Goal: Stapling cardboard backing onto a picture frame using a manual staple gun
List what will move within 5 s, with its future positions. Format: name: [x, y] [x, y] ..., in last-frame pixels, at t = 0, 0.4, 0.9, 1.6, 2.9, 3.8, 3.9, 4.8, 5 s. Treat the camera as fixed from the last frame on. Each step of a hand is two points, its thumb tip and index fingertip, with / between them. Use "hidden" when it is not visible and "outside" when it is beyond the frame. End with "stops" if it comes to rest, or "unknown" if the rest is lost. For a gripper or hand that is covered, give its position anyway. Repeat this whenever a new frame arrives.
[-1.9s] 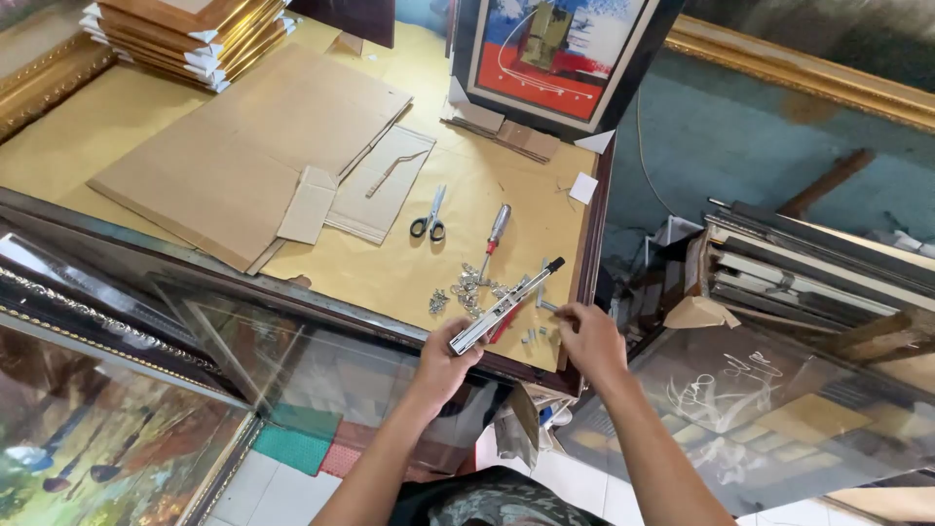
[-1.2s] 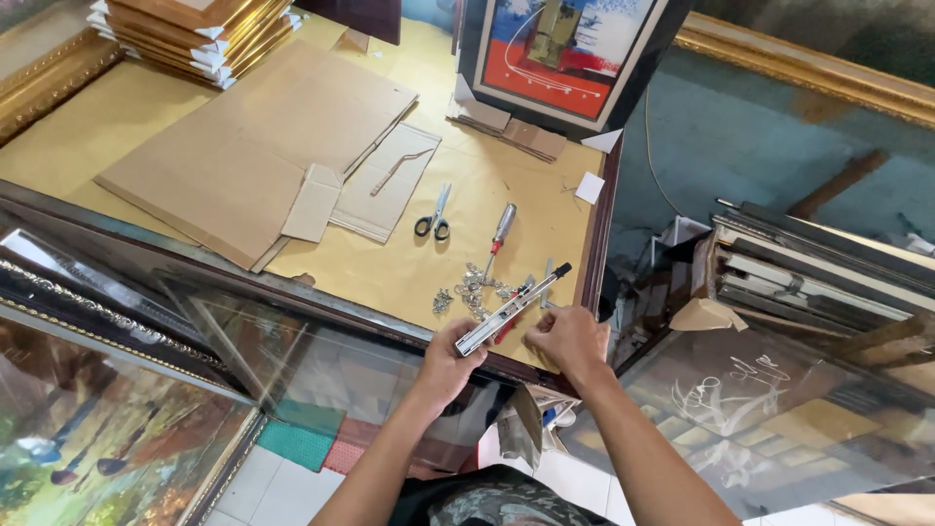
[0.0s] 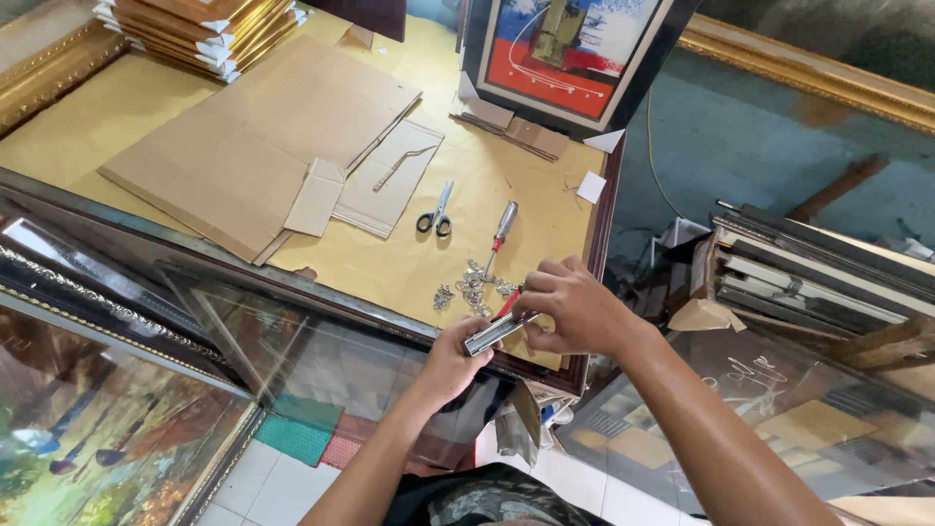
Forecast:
right hand: [528, 330]/[534, 317] [531, 344]/[513, 332] [533, 328]/[522, 316] [551, 288]/[558, 281] [548, 321]/[555, 320] [489, 346]/[490, 339] [489, 349]/[492, 340] [538, 341]/[546, 328] [538, 351]/[541, 332]

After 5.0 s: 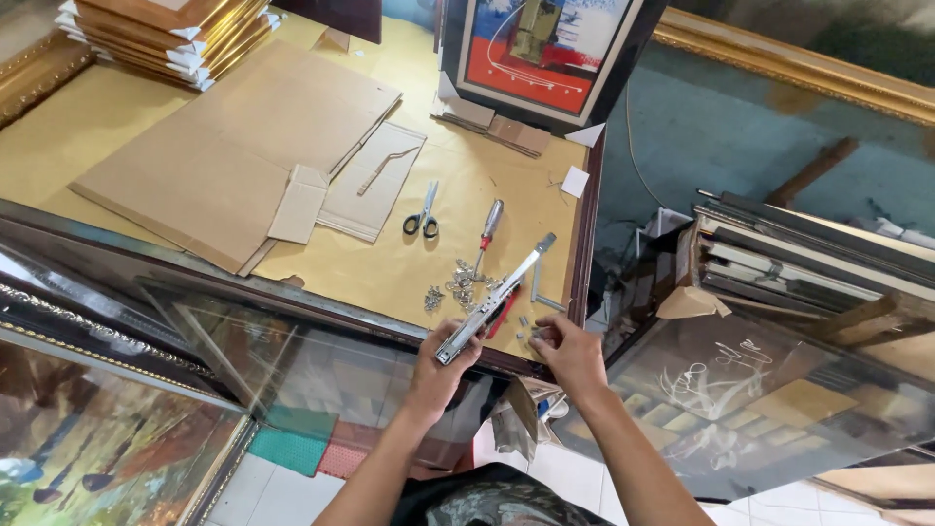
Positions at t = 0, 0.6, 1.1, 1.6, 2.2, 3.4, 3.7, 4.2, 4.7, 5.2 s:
silver manual staple gun: [481, 316] [479, 311] [484, 309] [492, 301] [517, 305] [502, 309] [503, 307] [505, 304] [501, 304] [495, 304]
left hand: [481, 344]/[476, 341] [478, 343]/[476, 335] [472, 347]/[475, 335] [489, 327]/[492, 316] [508, 340]/[513, 329] [499, 336]/[499, 326] [501, 333]/[501, 320] [495, 340]/[496, 330] [494, 340]/[493, 325] [487, 335]/[491, 324]
right hand: [531, 344]/[534, 325] [531, 346]/[533, 330] [543, 252]/[530, 263] [488, 320]/[479, 307] [537, 306]/[544, 295] [498, 320]/[491, 312] [502, 317]/[496, 315] [551, 290]/[545, 274] [536, 332]/[538, 327] [536, 316]/[534, 303]

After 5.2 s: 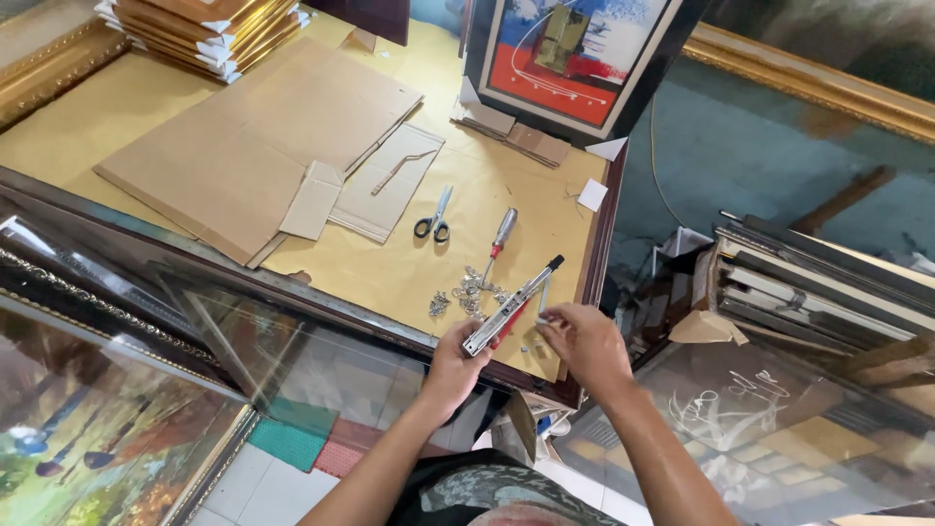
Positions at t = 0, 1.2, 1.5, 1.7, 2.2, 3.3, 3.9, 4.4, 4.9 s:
left hand: [490, 349]/[495, 339] [495, 346]/[493, 329] [489, 348]/[493, 338] [493, 350]/[496, 338] [497, 341]/[496, 328] [505, 335]/[502, 328] [498, 336]/[499, 328] [495, 342]/[497, 331] [495, 346]/[493, 332]
right hand: [543, 333]/[541, 320] [529, 327]/[500, 313] [541, 337]/[538, 332] [525, 359]/[522, 348] [508, 344]/[498, 329] [508, 336]/[497, 325] [522, 326]/[505, 317] [558, 314]/[533, 295] [526, 346]/[526, 339]

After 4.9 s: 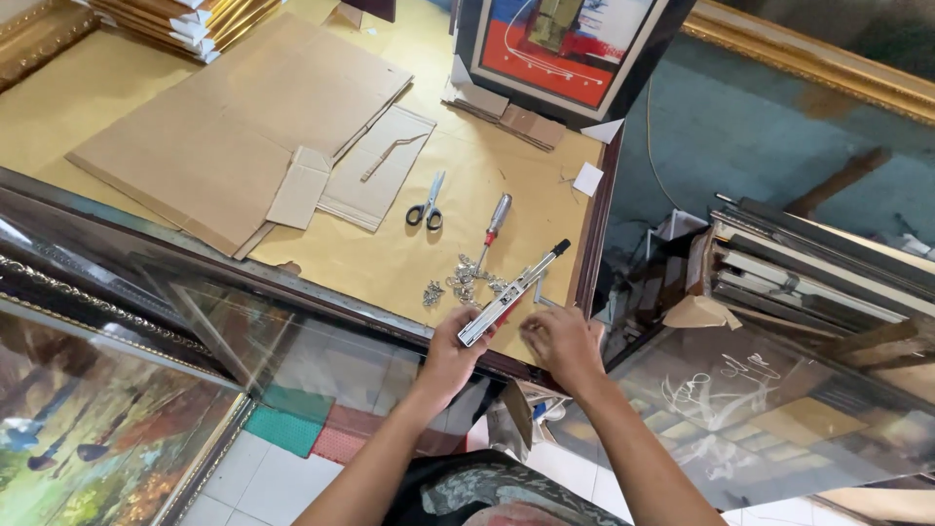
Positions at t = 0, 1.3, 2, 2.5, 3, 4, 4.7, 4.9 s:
right hand: [523, 337]/[523, 330] [506, 316]/[502, 303] [516, 321]/[513, 317] [522, 316]/[526, 310] [568, 298]/[548, 275] [545, 322]/[548, 317] [518, 318]/[507, 312] [513, 320]/[506, 313]

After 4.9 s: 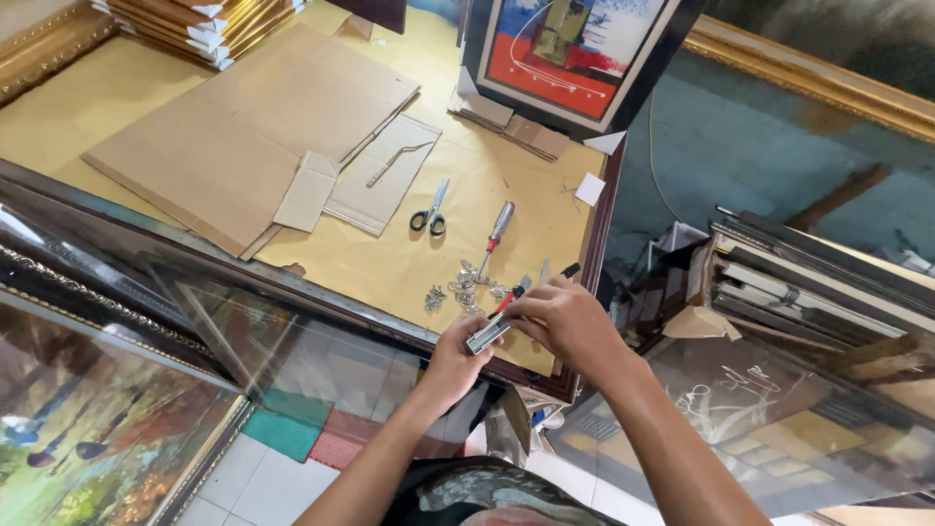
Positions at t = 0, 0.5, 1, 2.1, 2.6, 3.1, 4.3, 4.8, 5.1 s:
right hand: [513, 322]/[507, 316] [522, 321]/[515, 300] [526, 319]/[515, 304] [549, 326]/[555, 329] [547, 329]/[546, 319] [552, 319]/[558, 315] [520, 314]/[503, 314] [523, 311]/[503, 305] [550, 296]/[513, 284]

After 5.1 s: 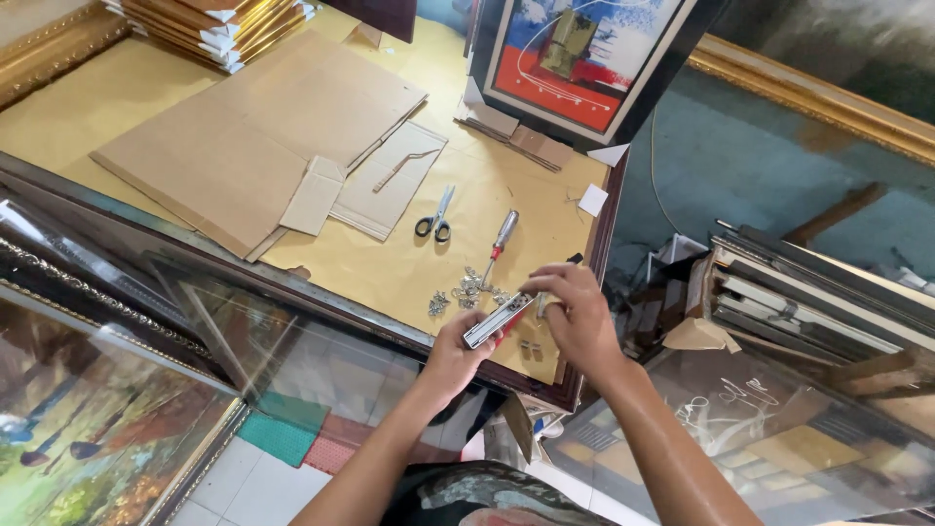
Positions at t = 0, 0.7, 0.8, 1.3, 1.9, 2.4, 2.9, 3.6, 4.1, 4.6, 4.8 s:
right hand: [557, 304]/[521, 291] [543, 339]/[540, 329] [539, 340]/[536, 331] [507, 331]/[505, 327] [549, 312]/[559, 302] [558, 312]/[562, 300] [505, 342]/[502, 335] [509, 334]/[519, 328] [538, 309]/[540, 308] [543, 331]/[547, 319] [536, 351]/[538, 345]

